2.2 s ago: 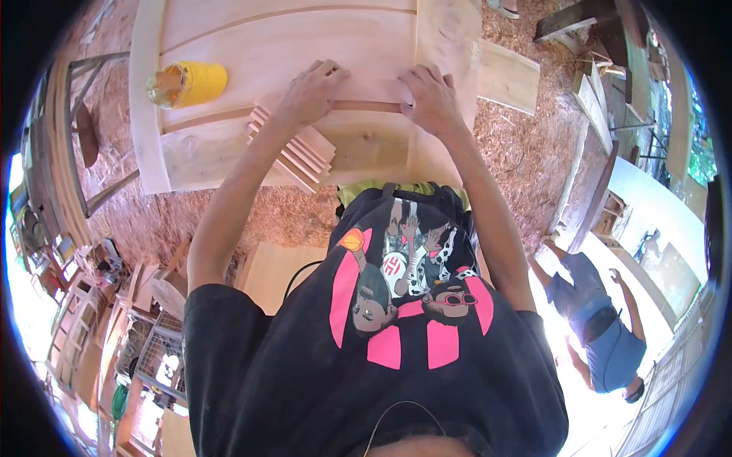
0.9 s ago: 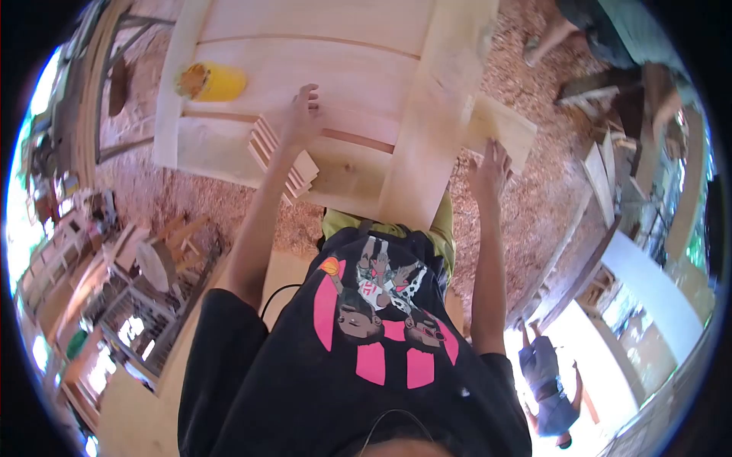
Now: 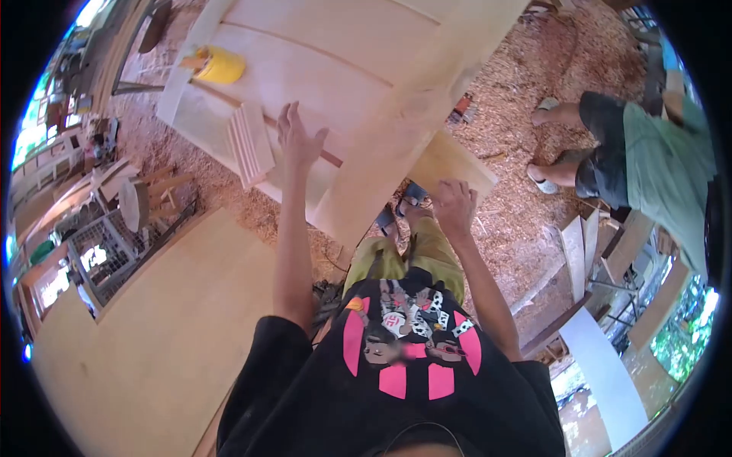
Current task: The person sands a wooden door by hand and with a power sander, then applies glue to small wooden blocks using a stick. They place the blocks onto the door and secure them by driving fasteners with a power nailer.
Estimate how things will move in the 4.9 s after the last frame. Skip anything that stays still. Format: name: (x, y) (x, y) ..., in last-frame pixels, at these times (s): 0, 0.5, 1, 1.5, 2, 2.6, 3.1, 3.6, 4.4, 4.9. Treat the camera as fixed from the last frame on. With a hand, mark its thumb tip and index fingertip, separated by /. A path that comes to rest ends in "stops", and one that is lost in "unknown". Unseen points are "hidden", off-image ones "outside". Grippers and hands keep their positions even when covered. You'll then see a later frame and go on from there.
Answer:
yellow pneumatic nail gun: hidden hidden hidden hidden (396, 115) (396, 115) (397, 117) (455, 118) (459, 120) (465, 120)
left hand: (323, 129)/(295, 102) (282, 139)/(278, 130) (292, 141)/(285, 129) (331, 160)/(320, 156) (424, 123)/(402, 103) (427, 126)/(389, 100) (434, 124)/(401, 98) (431, 123)/(414, 101) (435, 154)/(425, 137) (392, 163)/(389, 143)
right hand: (435, 198)/(440, 185) (430, 194)/(435, 180) (365, 162)/(370, 150) (499, 170)/(499, 170) (440, 142)/(443, 141) (408, 136)/(417, 128) (407, 137)/(411, 133) (459, 145)/(464, 143) (469, 160)/(473, 132) (479, 161)/(462, 142)

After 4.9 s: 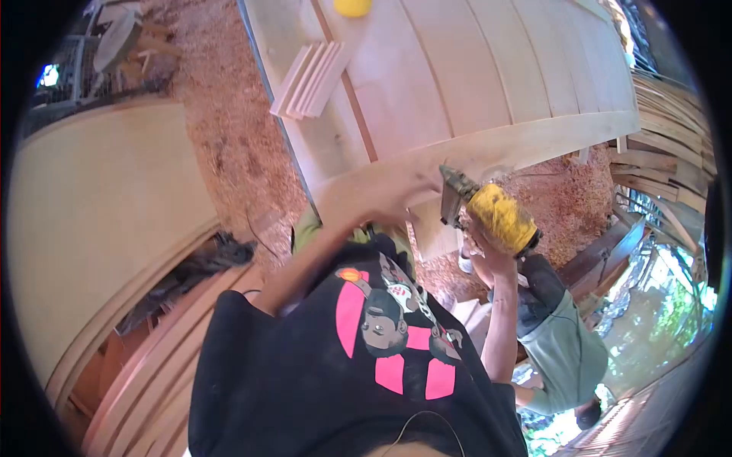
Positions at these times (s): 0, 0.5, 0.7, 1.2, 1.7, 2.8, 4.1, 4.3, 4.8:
yellow pneumatic nail gun: (494, 214) (447, 208) (444, 210) (440, 181) (433, 100) (456, 219) (434, 273) (440, 278) (433, 238)
left hand: (414, 201)/(425, 185) (372, 119)/(378, 89) (373, 115)/(372, 85) (352, 103)/(367, 83) (381, 125)/(358, 98) (358, 167)/(342, 136) (324, 86)/(333, 78) (344, 108)/(355, 97) (363, 141)/(344, 122)
right hand: (467, 241)/(468, 220) (447, 230)/(448, 220) (444, 231)/(444, 221) (446, 207)/(445, 194) (431, 123)/(435, 111) (458, 240)/(458, 227) (442, 301)/(437, 286) (445, 304)/(440, 289) (442, 263)/(441, 247)

